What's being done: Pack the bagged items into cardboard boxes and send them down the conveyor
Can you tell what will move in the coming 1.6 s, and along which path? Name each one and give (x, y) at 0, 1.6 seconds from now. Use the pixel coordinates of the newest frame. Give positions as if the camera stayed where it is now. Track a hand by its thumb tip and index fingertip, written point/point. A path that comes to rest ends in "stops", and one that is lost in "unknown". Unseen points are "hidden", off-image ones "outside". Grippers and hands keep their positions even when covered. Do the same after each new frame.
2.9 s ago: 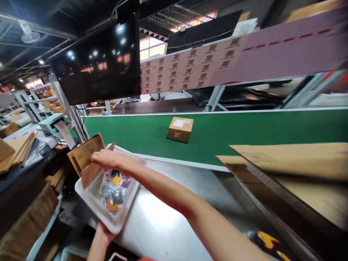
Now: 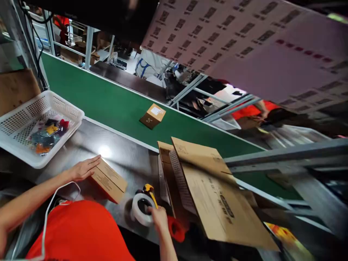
small printed cardboard box: (108, 181) (100, 181)
yellow tape dispenser with tape roll: (145, 205) (117, 183)
left hand: (94, 171)/(101, 162) (94, 157)/(92, 160)
right hand: (150, 204)/(153, 202) (125, 197)/(118, 180)

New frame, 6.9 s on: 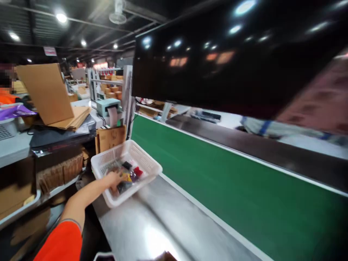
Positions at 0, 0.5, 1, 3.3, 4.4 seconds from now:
small printed cardboard box: (165, 257) (165, 257) (165, 257) outside outside
bunch of colorful bagged items: (126, 177) (125, 176) (124, 175) outside hidden
left hand: (113, 196)/(125, 180) (120, 185)/(127, 181) (115, 182)/(119, 178) outside outside

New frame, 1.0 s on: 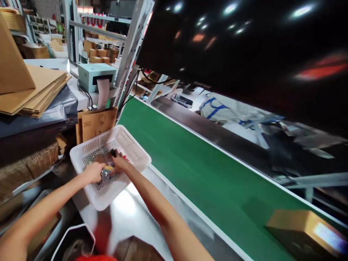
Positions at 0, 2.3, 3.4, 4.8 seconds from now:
small printed cardboard box: (136, 252) outside outside outside
bunch of colorful bagged items: (110, 166) outside hidden hidden
left hand: (100, 176)/(104, 170) outside outside outside
right hand: (114, 177)/(109, 152) outside outside outside

